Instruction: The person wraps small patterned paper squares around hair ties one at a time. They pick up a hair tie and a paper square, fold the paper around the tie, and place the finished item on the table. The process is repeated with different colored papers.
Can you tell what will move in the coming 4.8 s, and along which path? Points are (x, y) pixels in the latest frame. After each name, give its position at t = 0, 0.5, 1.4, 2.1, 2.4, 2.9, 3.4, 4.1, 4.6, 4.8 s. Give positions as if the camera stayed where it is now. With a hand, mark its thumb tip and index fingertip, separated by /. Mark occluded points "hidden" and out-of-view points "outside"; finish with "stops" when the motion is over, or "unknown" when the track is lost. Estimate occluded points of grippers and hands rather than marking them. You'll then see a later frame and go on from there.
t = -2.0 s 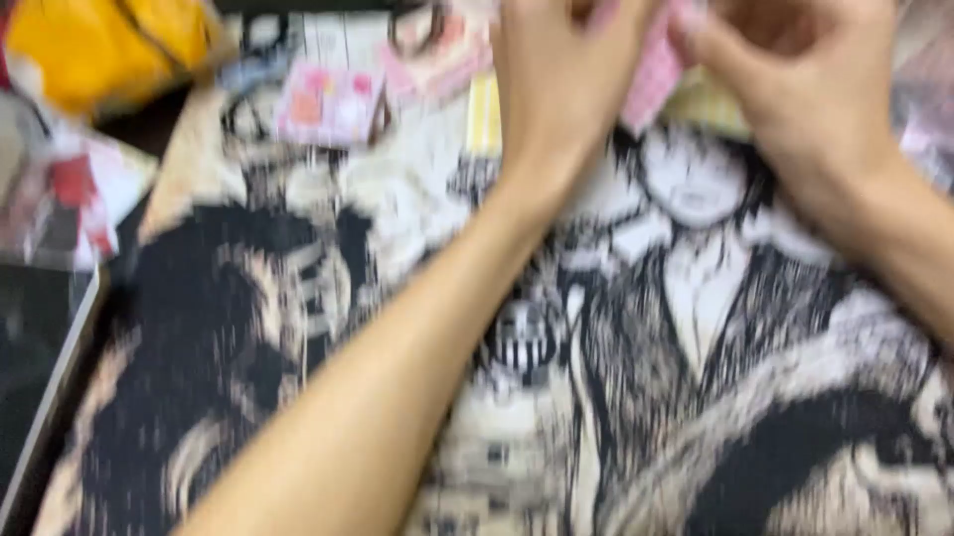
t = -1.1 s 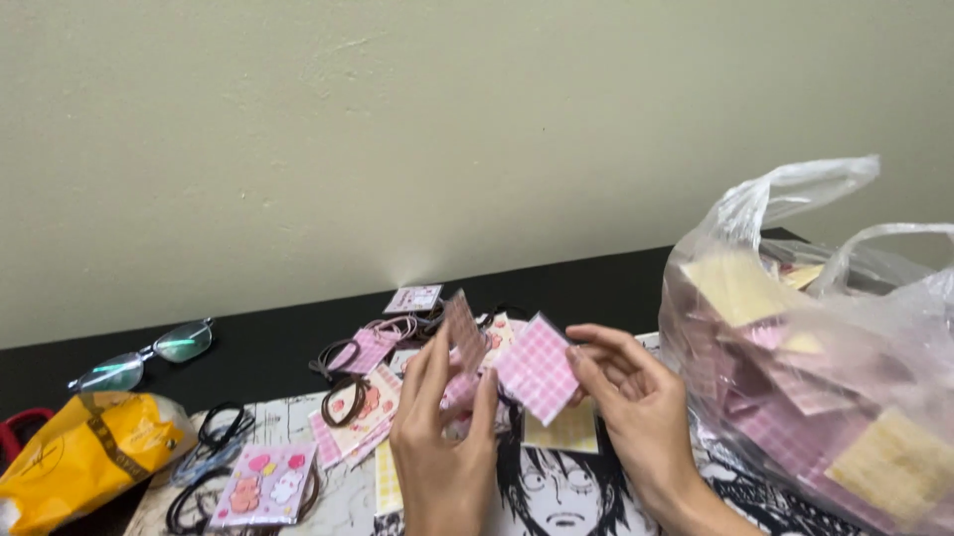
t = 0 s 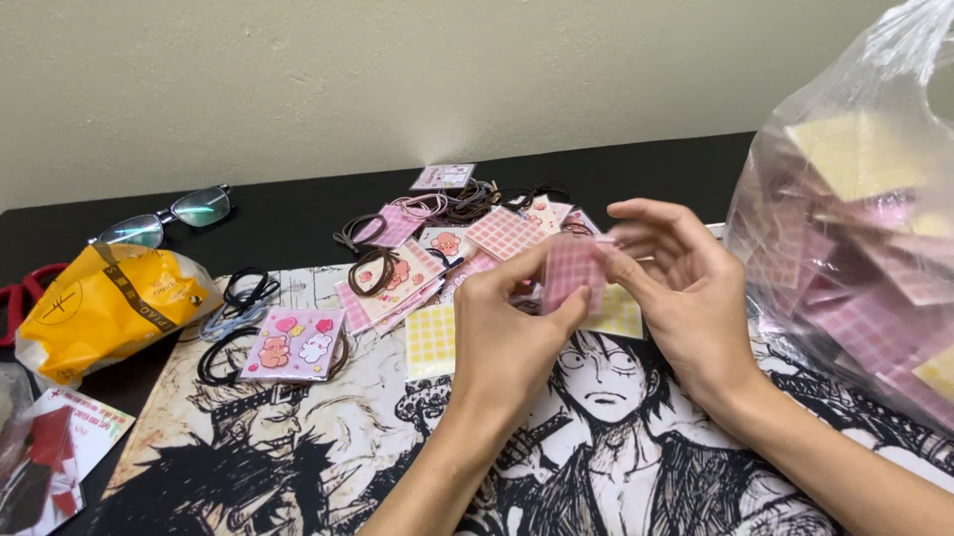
pink checkered paper packet: (572, 274) (581, 235) (593, 250) (389, 194) (461, 248) (481, 266) (465, 269) (508, 272) (499, 270) (499, 271)
yellow checkered paper packet: (614, 313) (614, 313) (614, 313) (601, 305) (596, 302) (594, 319) stops
dark brown hair tie: hidden hidden hidden hidden (581, 253) (587, 264) (584, 276) (558, 287) (572, 277) (568, 280)
left hand: (590, 295)/(576, 230) (590, 270)/(596, 237) (605, 268)/(574, 202) (427, 201)/(426, 193) (497, 253)/(489, 238) (517, 274)/(506, 252) (506, 261)/(504, 244) (562, 271)/(555, 255) (543, 281)/(524, 247) (535, 288)/(525, 245)
right hand: (599, 260)/(612, 207) (594, 260)/(586, 230) (627, 244)/(619, 232) (564, 294)/(571, 287) (635, 200)/(614, 211) (565, 260)/(564, 236) (549, 287)/(546, 267) (555, 270)/(550, 254) (535, 295)/(531, 249) (536, 296)/(530, 250)

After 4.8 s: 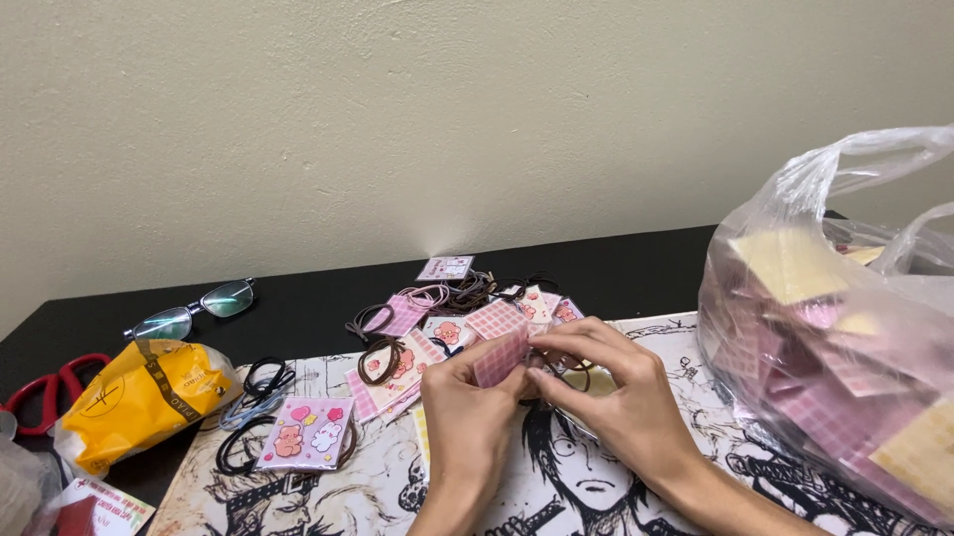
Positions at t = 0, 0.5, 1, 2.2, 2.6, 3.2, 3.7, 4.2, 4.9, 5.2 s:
pink checkered paper packet: (501, 357) (528, 363) (511, 361) (534, 349) (529, 344) (546, 341) (553, 342) (547, 341) (537, 362) (546, 361)
left hand: (534, 372)/(524, 332) (570, 377)/(547, 332) (554, 368)/(551, 350) (545, 354)/(540, 336) (540, 351)/(530, 329) (537, 342)/(528, 325) (541, 343)/(538, 326) (532, 339)/(530, 320) (546, 356)/(550, 343) (558, 368)/(561, 347)
right hand: (534, 381)/(527, 339) (569, 344)/(560, 330) (551, 362)/(546, 329) (574, 331)/(549, 336) (564, 348)/(544, 348) (562, 347)/(539, 348) (560, 351)/(536, 347) (556, 360)/(547, 329) (556, 357)/(546, 315) (565, 341)/(547, 337)

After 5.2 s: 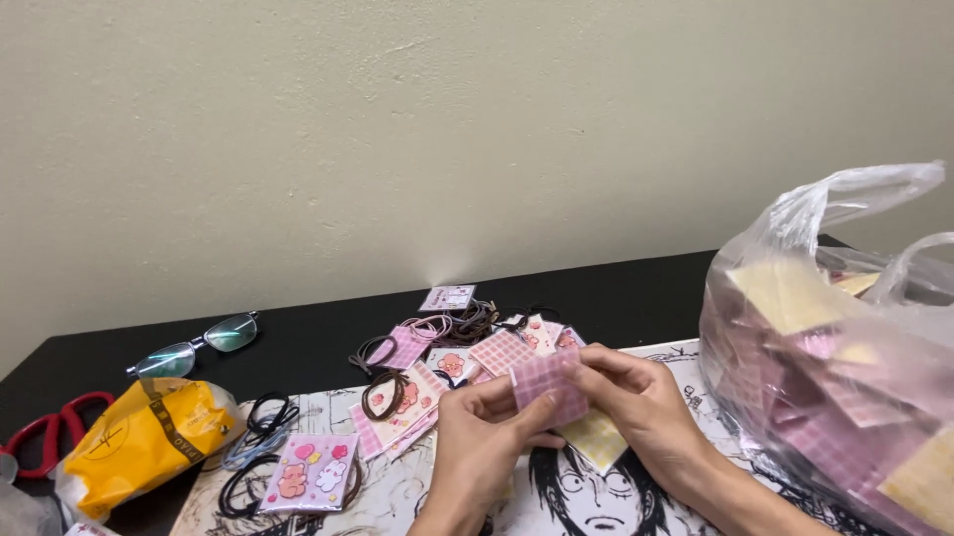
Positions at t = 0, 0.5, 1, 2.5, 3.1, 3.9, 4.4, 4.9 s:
pink checkered paper packet: (549, 389) (552, 388) (557, 374) (893, 241) (870, 354) (870, 354) (870, 354) hidden
yellow checkered paper packet: hidden hidden hidden hidden (636, 412) (555, 355) (531, 368) (538, 355)
left hand: (561, 397)/(564, 374) (569, 394)/(569, 371) (543, 363)/(550, 353) (672, 434)/(686, 429) (685, 440)/(668, 422) (540, 340)/(527, 299) (533, 376)/(500, 318) (561, 390)/(538, 335)
right hand: (568, 368)/(549, 364) (570, 369)/(555, 368) (580, 362)/(571, 357) (900, 185)/(897, 199) outside/(952, 128) (574, 360)/(563, 319) (550, 398)/(551, 326) (565, 385)/(585, 323)

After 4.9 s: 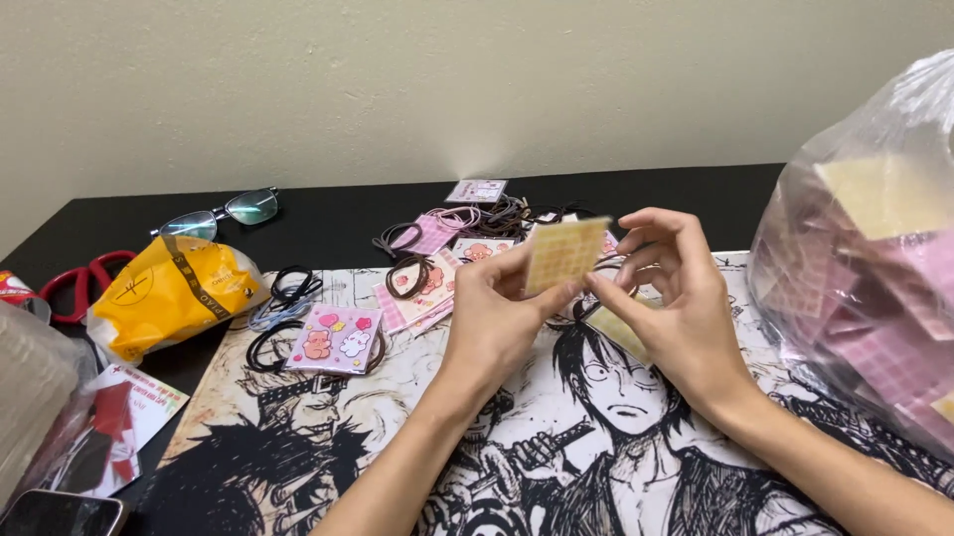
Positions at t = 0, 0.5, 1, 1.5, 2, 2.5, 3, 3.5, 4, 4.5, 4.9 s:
yellow checkered paper packet: (565, 255) (571, 270) (557, 270) (536, 237) (526, 233) (506, 232) (511, 238) (513, 238) (516, 232) (495, 239) (507, 234)
left hand: (586, 291)/(566, 236) (574, 281)/(564, 327) (579, 282)/(585, 264) (552, 256)/(545, 290) (533, 246)/(546, 249) (515, 233)/(558, 275) (523, 236)/(557, 283) (529, 236)/(559, 296) (527, 236)/(550, 303) (505, 230)/(553, 294) (514, 238)/(558, 300)
right hand: (591, 286)/(621, 223) (589, 288)/(587, 254) (584, 292)/(570, 258) (584, 290)/(569, 273) (578, 304)/(564, 271) (558, 338)/(549, 325) (551, 341)/(535, 325) (546, 344)/(534, 322) (553, 361)/(540, 311) (556, 358)/(554, 336) (546, 377)/(571, 376)

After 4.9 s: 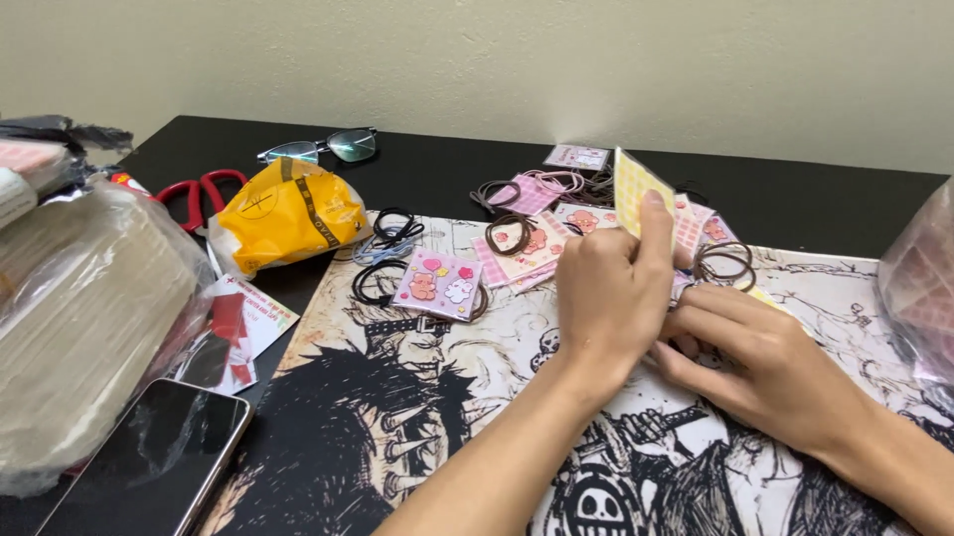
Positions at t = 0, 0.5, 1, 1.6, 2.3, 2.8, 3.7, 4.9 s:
yellow checkered paper packet: (644, 198) (655, 202) (686, 124) (652, 201) (693, 116) (623, 207) (704, 168) (692, 199)
left hand: (657, 202)/(684, 276) (668, 210)/(695, 277) (707, 125)/(748, 216) (674, 205)/(694, 280) (724, 106)/(759, 206) (648, 194)/(669, 282) (725, 185)/(685, 262) (696, 208)/(668, 282)
right hand: (656, 354)/(682, 357) (708, 316)/(699, 307) (718, 317)/(719, 342) (729, 282)/(807, 349) (678, 345)/(764, 398) (841, 238)/(823, 286) (732, 304)/(808, 332) (844, 280)/(944, 332)

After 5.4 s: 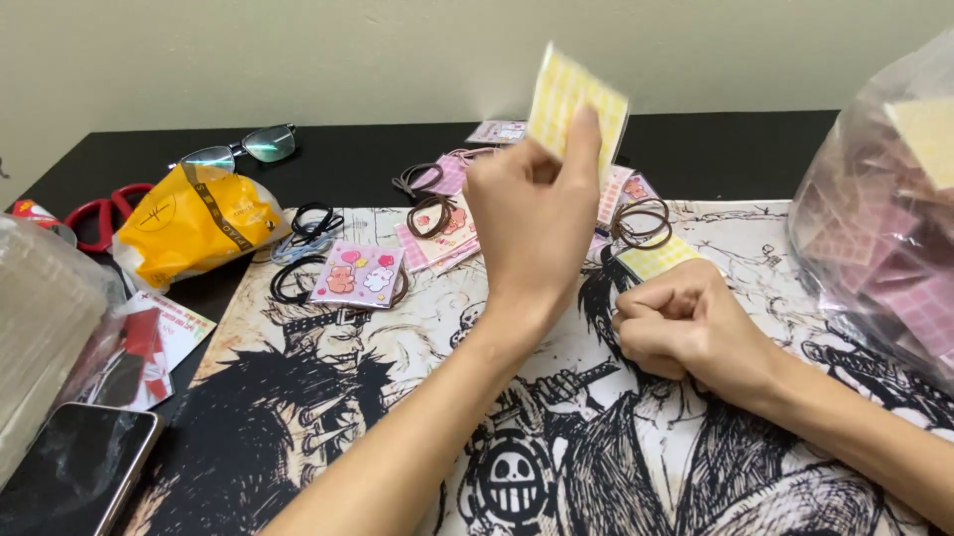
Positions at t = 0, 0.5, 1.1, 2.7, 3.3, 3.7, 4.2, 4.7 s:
yellow checkered paper packet: (577, 113) (554, 180) (568, 182) (584, 184) (592, 187) (598, 183) (605, 163) (573, 187)
left hand: (590, 114)/(589, 207) (565, 179)/(569, 237) (580, 187)/(574, 254) (593, 188)/(580, 257) (602, 188)/(584, 261) (605, 189)/(590, 261) (613, 171)/(595, 250) (582, 186)/(576, 255)
right hand: (623, 341)/(690, 340) (621, 277)/(614, 258) (876, 211)/(913, 269) (718, 274)/(721, 296) (735, 187)/(731, 235) (656, 254)/(675, 279) (652, 315)/(699, 346) (728, 253)/(731, 308)

